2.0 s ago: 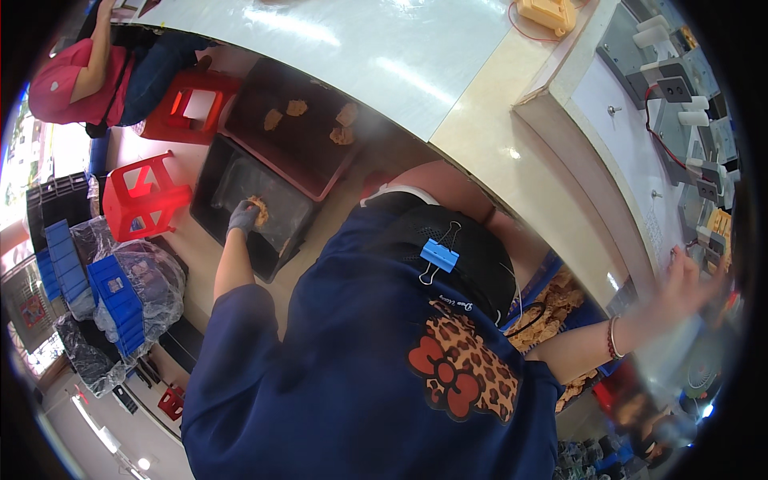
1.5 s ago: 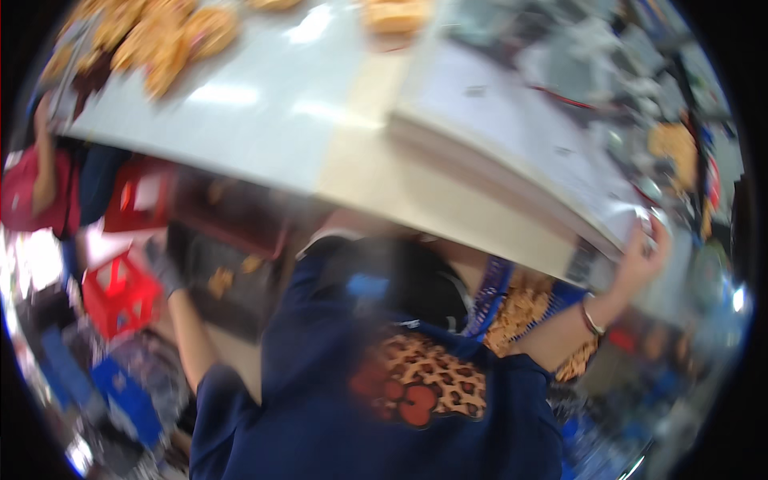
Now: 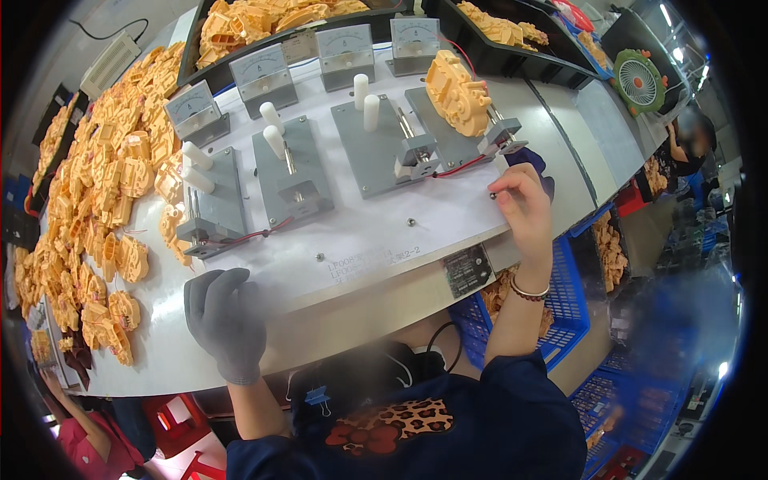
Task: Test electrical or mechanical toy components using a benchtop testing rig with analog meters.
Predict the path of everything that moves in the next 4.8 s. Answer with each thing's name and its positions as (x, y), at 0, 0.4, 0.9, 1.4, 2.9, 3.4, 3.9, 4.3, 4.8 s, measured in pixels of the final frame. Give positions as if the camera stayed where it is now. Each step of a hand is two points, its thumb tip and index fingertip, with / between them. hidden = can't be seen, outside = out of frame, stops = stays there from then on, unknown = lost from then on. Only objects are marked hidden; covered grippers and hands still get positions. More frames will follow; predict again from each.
orange plastic toy gearbox: (457, 94) (457, 94) (457, 94) (457, 94) (161, 384) (261, 440) (261, 440) hidden hidden
orange plastic toy gearbox: (116, 340) (116, 340) (116, 340) (116, 340) (116, 340) (116, 340) (123, 334) (100, 265) (191, 173)
left hand: (245, 288)/(239, 275) (243, 289)/(241, 276) (243, 287)/(241, 275) (246, 284)/(244, 272) (178, 423)/(168, 396) (257, 449)/(249, 451) (142, 341)/(118, 337) (117, 284)/(89, 271) (177, 179)/(192, 144)
right hand: (496, 193)/(493, 189) (499, 194)/(499, 185) (498, 189)/(498, 186) (497, 188)/(496, 185) (534, 150)/(540, 124) (507, 219)/(508, 199) (445, 308)/(445, 299) (322, 300)/(301, 243) (248, 309)/(207, 254)

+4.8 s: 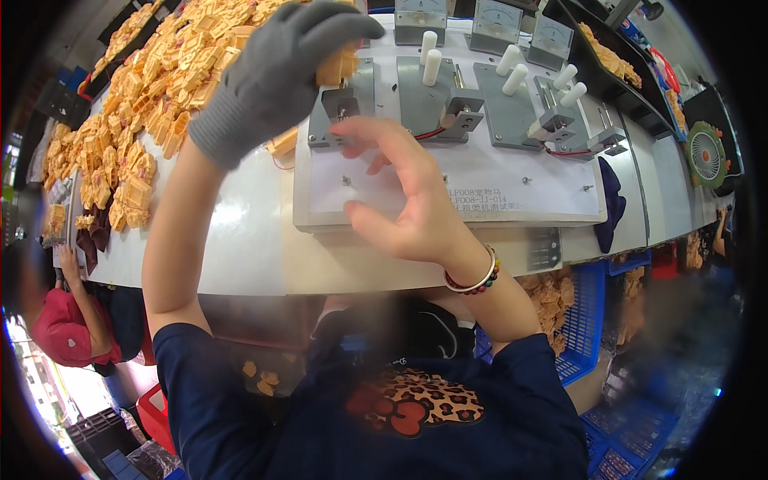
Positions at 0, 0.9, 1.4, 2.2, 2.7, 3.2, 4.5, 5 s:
orange plastic toy gearbox: (283, 144) (257, 116) (296, 156) (425, 33) (434, 63) stops
orange plastic toy gearbox: (203, 140) (203, 140) (203, 140) (203, 140) (203, 140) (217, 129) (295, 19) (513, 55)
left hand: (314, 63)/(356, 32) (284, 137)/(266, 105) (260, 170)/(273, 123) (419, 12)/(406, 10) outside (234, 152)/(204, 134) (232, 10)/outside (533, 48)/(508, 42)
right hand: (357, 206)/(342, 132) (487, 191)/(495, 155) (451, 176)/(476, 110) (458, 197)/(463, 134) (471, 171)/(494, 110) (468, 175)/(484, 118) (549, 150)/(576, 118) (538, 184)/(553, 144)

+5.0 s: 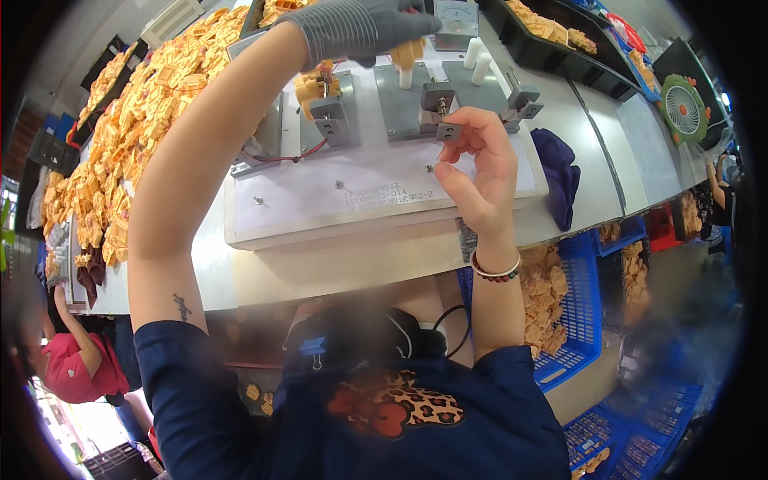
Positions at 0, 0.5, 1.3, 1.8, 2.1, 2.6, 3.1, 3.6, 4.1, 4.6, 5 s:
orange plastic toy gearbox: (406, 48) (407, 66) stops
orange plastic toy gearbox: hidden hidden (185, 195) (191, 195) (193, 194) (195, 193) (159, 224) (191, 165) (494, 42) (489, 67) (489, 67)
left hand: (423, 34)/(405, 36) (282, 42)/(276, 17) (188, 206)/(171, 197) (197, 205)/(177, 194) (199, 207)/(179, 195) (197, 204)/(179, 193) (143, 243)/(145, 194) (193, 180)/(179, 141) (476, 48)/(511, 45) (469, 63)/(513, 36) (260, 200)/(256, 176)
right hand: (439, 168)/(448, 123) (448, 148)/(485, 97) (409, 189)/(409, 163) (344, 189)/(351, 183) (294, 220)/(294, 196) (263, 224)/(266, 202) (519, 143)/(549, 109) (518, 130)/(536, 104) (522, 147)/(531, 120) (527, 155)/(536, 149) (511, 161)/(520, 168)

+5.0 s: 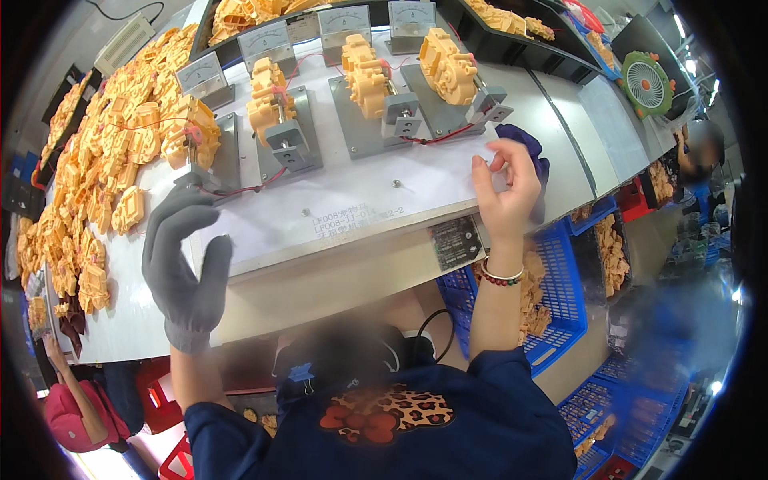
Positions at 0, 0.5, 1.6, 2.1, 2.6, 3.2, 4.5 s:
left hand: (227, 239)/(218, 216) (236, 240)/(228, 231) (240, 243)/(230, 242) (238, 242)/(230, 241) (237, 241)/(230, 241) (228, 234)/(218, 224) (223, 231)/(214, 228)
right hand: (479, 162)/(489, 168) (492, 158)/(495, 159) (414, 184)/(418, 167) (414, 188)/(419, 169) (414, 187)/(418, 169) (413, 184)/(418, 165) (486, 147)/(498, 144)

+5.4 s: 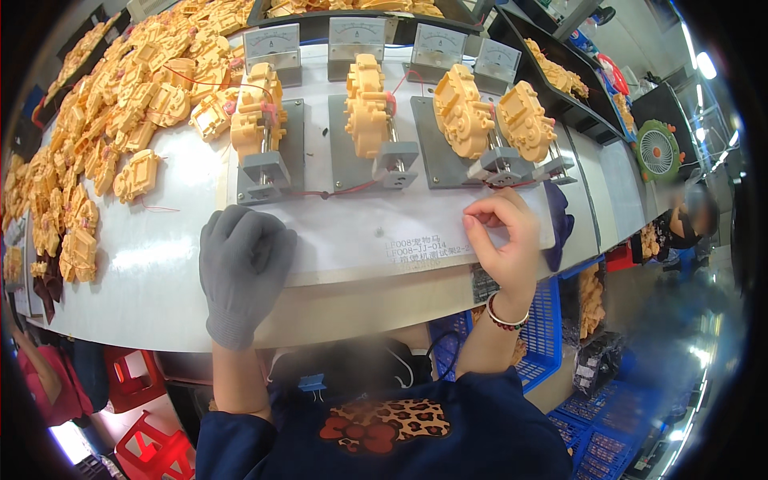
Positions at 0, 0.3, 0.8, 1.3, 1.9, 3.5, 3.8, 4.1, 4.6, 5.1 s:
left hand: (278, 235)/(271, 239) (281, 239)/(273, 239) (309, 224)/(291, 218) (310, 223)/(291, 218) (307, 225)/(291, 223) (276, 240)/(271, 238) (276, 241)/(270, 238) (276, 242)/(270, 238) (273, 244)/(267, 241) (376, 231)/(371, 227)
right hand: (469, 219)/(473, 212) (474, 221)/(477, 214) (499, 196)/(498, 187) (481, 199)/(484, 194) (497, 198)/(496, 190) (469, 220)/(471, 214) (469, 221)/(472, 215) (466, 222)/(470, 216) (468, 222)/(473, 219) (526, 214)/(531, 212)

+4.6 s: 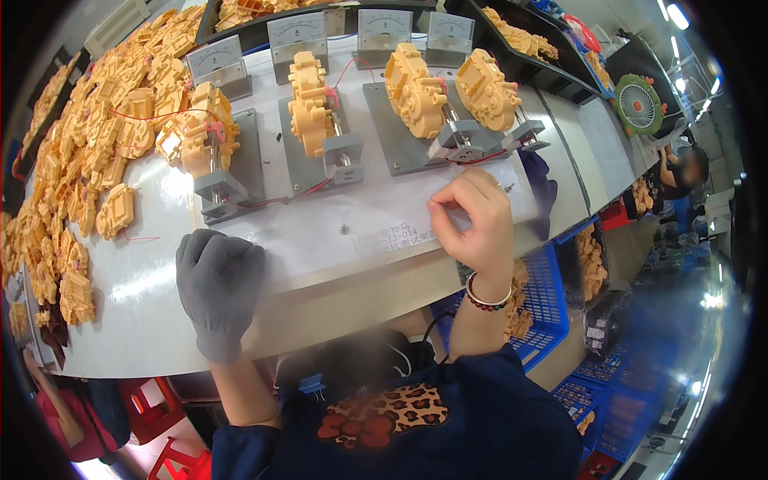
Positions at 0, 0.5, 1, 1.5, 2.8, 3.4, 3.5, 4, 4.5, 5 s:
orange plastic toy gearbox: (209, 130) (209, 130) (209, 130) (209, 130) (209, 130) (209, 130) (209, 130) (209, 130) (201, 107) outside
left hand: (248, 256)/(241, 255) (344, 228)/(339, 225) (250, 247)/(241, 251) (253, 253)/(241, 260) (247, 246)/(234, 241) (251, 251)/(239, 246) (253, 253)/(244, 248) (201, 227)/(180, 184) (182, 62)/(186, 77) outside
right hand: (440, 203)/(445, 200) (504, 186)/(509, 183) (433, 246)/(440, 239) (336, 227)/(344, 214) (335, 231)/(343, 219) (335, 232)/(343, 219) (334, 231)/(342, 218) (246, 272)/(219, 192) (264, 289)/(212, 222) (281, 272)/(260, 208)

